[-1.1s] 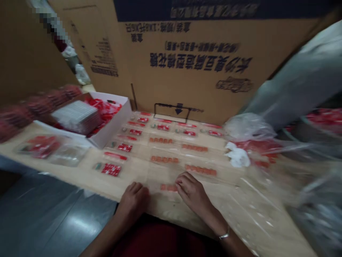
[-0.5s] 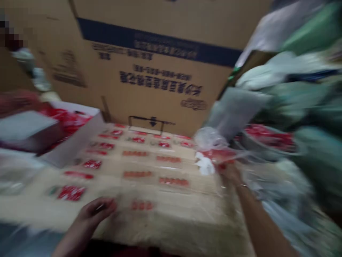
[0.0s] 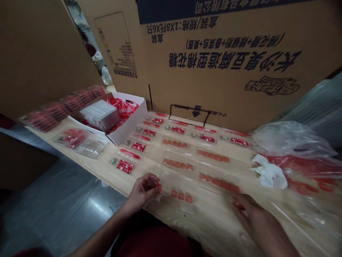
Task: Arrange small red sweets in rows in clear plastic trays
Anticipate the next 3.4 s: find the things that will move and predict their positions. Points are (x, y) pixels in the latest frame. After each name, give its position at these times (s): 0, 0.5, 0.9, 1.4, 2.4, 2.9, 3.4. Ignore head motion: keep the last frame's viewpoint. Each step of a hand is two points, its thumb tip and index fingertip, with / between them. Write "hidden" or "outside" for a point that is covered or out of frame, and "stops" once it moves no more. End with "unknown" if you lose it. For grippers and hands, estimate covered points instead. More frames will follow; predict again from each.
small red sweet: (159, 188) (167, 206) hidden hidden hidden hidden hidden
small bunch of red sweets: (238, 206) (220, 206) (220, 206) (220, 206) (214, 204) (188, 193) (170, 197)
left hand: (162, 188)/(158, 183) (162, 205)/(163, 197) (153, 194)/(158, 187) (154, 193)/(159, 185) (159, 192)/(163, 187) (160, 192)/(164, 192) (169, 200)/(170, 199)
right hand: (236, 201)/(231, 194) (169, 205)/(169, 205) (165, 193)/(162, 196) (162, 190)/(159, 192) (214, 206)/(209, 202) (187, 196)/(184, 196) (173, 200)/(169, 201)

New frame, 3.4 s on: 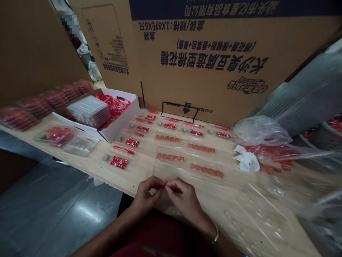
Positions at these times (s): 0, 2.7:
left hand: (165, 188)/(166, 188) (193, 193)/(205, 183)
right hand: (168, 188)/(165, 189) (285, 156)/(289, 155)

